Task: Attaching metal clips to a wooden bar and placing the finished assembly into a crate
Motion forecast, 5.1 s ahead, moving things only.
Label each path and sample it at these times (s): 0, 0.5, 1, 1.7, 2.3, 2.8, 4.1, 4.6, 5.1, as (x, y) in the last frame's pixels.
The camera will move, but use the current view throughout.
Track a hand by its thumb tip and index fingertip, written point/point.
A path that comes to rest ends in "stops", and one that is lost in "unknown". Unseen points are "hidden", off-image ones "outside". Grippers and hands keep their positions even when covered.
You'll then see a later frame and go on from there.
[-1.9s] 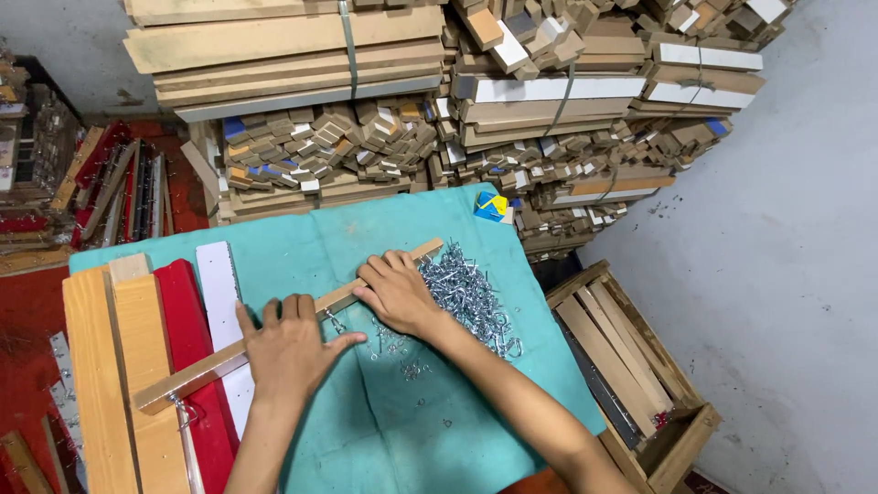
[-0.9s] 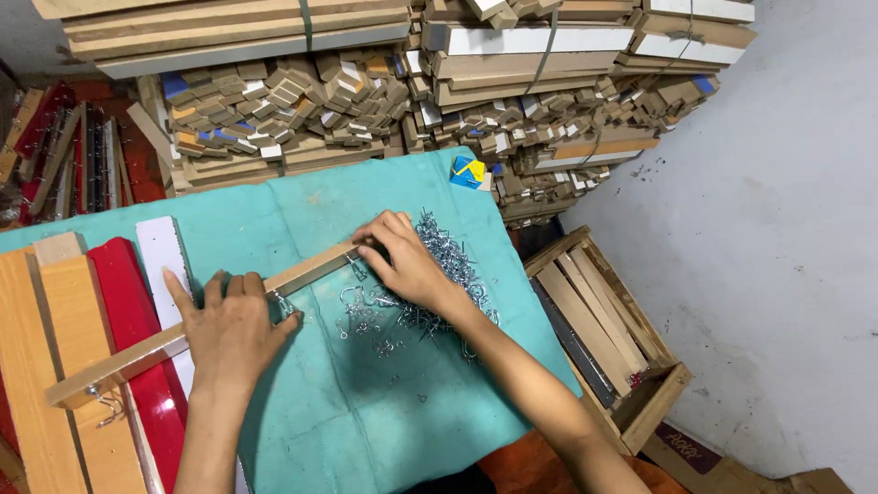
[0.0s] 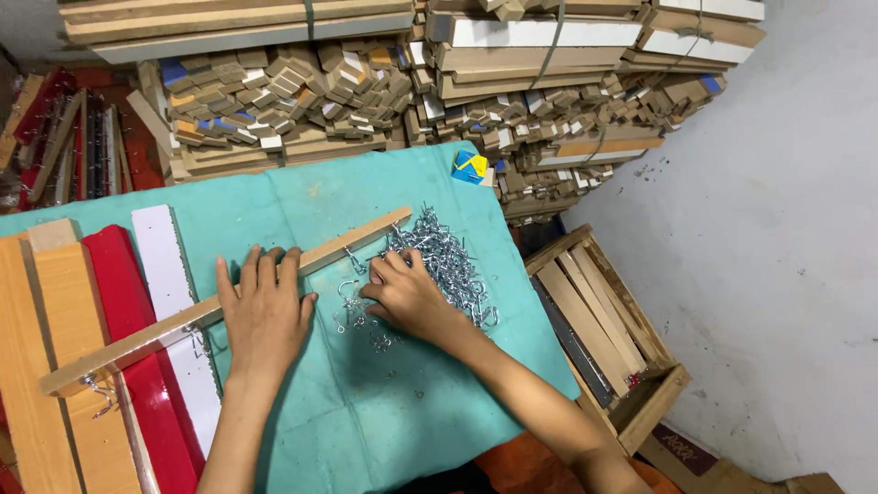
wooden bar with metal hooks: (233, 296) (232, 298) (225, 299) (214, 284) (201, 279) (198, 305) (181, 312) stops
left hand: (311, 297)/(294, 253) (299, 289)/(291, 258) (278, 286)/(284, 262) (251, 277)/(260, 259) (219, 304)/(237, 269) (233, 303)/(245, 277) (304, 278)/(323, 246) stops
right hand: (371, 309)/(370, 295) (369, 297)/(378, 294) (382, 298)/(383, 295) (395, 314)/(396, 313) (361, 311)/(364, 307) (347, 315)/(353, 328) (341, 240)/(343, 241) (346, 242)/(341, 244) (348, 247)/(346, 246)

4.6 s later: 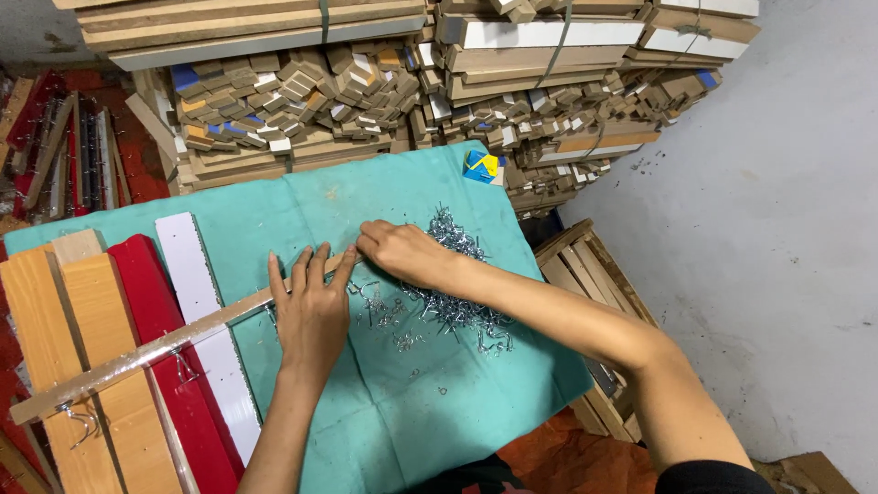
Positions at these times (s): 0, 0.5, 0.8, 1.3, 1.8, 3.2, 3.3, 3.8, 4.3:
wooden bar with metal hooks: (214, 320) (215, 318) (232, 314) (222, 320) (223, 316) (209, 321) stops

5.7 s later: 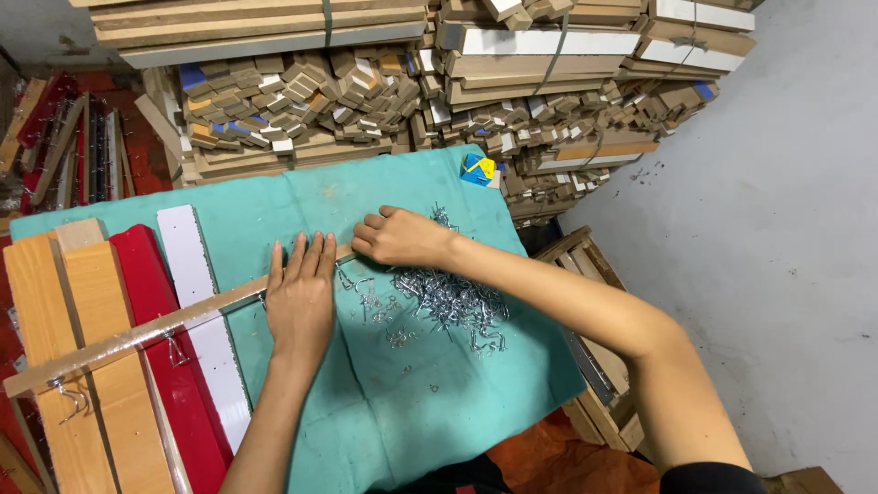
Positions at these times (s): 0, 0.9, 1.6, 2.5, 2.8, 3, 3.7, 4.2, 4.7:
right hand: (360, 242)/(365, 241) (357, 242)/(370, 246) (352, 241)/(362, 240) (359, 245)/(366, 245) (357, 244)/(366, 243) (363, 243)/(363, 238) (362, 243)/(363, 239) (361, 246)/(364, 253) (355, 248)/(370, 259)

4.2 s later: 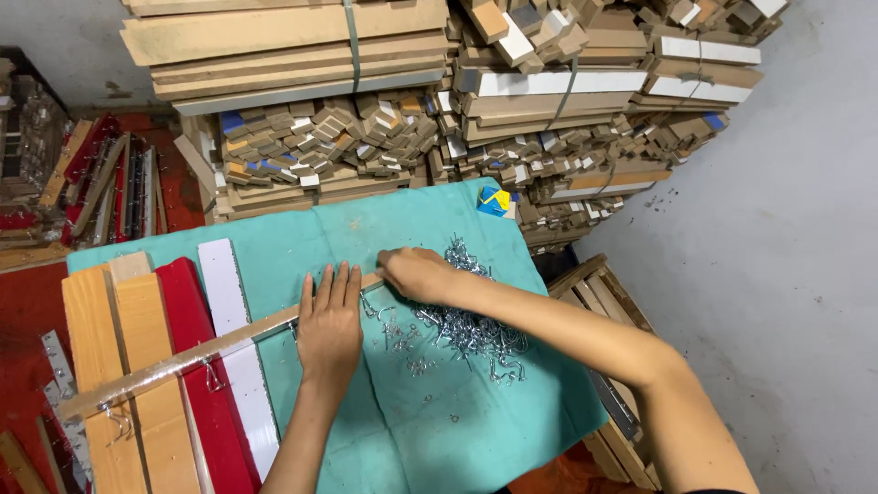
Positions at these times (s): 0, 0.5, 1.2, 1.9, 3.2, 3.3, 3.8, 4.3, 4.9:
wooden bar with metal hooks: (244, 333) (244, 332) (242, 332) (245, 331) (314, 306) stops
left hand: (350, 301)/(358, 269) (349, 298)/(359, 267) (349, 301)/(358, 268) (354, 298)/(355, 267) (350, 302)/(355, 276) (370, 314)/(379, 297) (408, 365)/(406, 350) (388, 373)/(392, 359) (379, 386)/(383, 370)
right hand: (387, 275)/(389, 282) (381, 277)/(394, 287) (391, 272)/(395, 280) (382, 266)/(379, 285) (412, 332)/(415, 331) (412, 335)/(416, 332) (436, 352)/(435, 344) (435, 331)/(437, 332) (413, 350)/(412, 357)

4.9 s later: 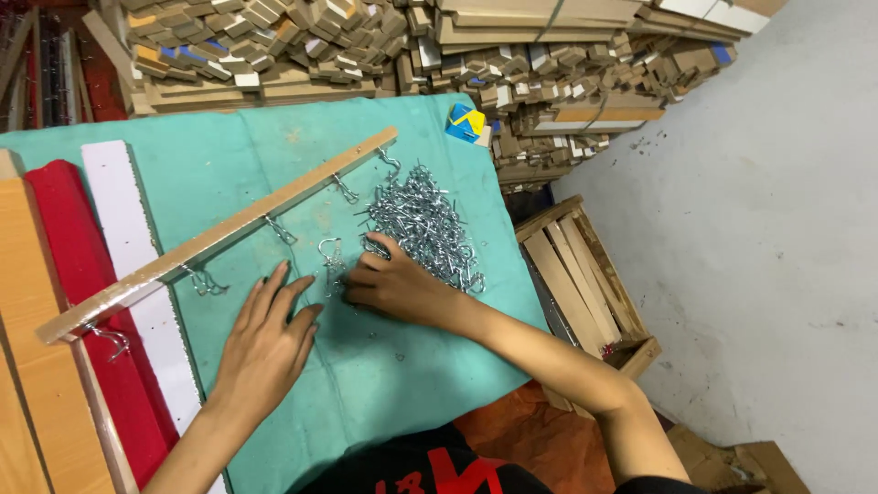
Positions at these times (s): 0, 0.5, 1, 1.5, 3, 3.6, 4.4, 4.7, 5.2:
wooden bar with metal hooks: (225, 229) (225, 229) (222, 236) (204, 234) (205, 239) stops
left hand: (311, 326)/(317, 309) (161, 305)/(171, 290) (118, 298)/(112, 286) (113, 302)/(107, 300) (98, 303)/(94, 293) (114, 295)/(106, 293) (124, 293)/(115, 291) stops
right hand: (353, 288)/(352, 296) (345, 293)/(345, 285) (218, 267)/(230, 265) (130, 274)/(148, 275) (143, 280)/(158, 274) (146, 282)/(144, 279) (151, 277)/(151, 280) (141, 281)/(143, 274) (121, 273)/(136, 279)

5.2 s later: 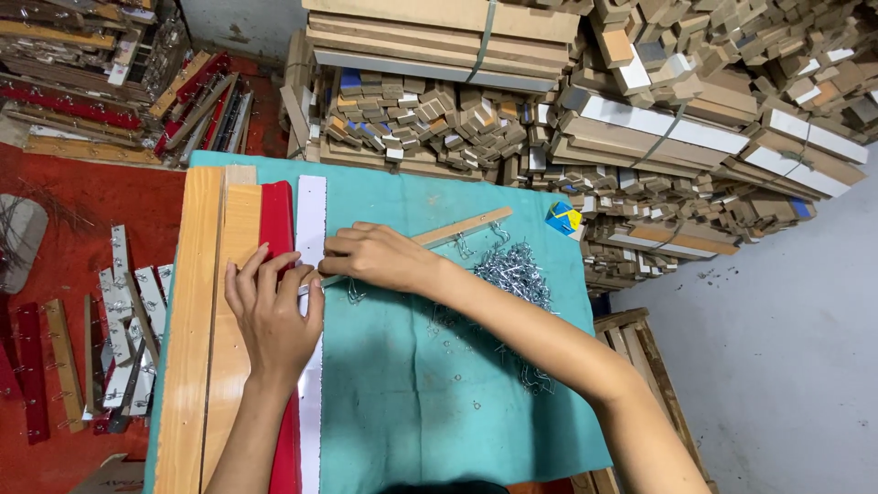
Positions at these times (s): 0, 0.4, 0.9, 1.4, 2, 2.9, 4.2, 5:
right hand: (330, 262)/(337, 269) (326, 259)/(336, 268) (326, 266)/(332, 274) (318, 270)/(331, 276) (324, 283)/(340, 282) (322, 274)/(332, 278) stops

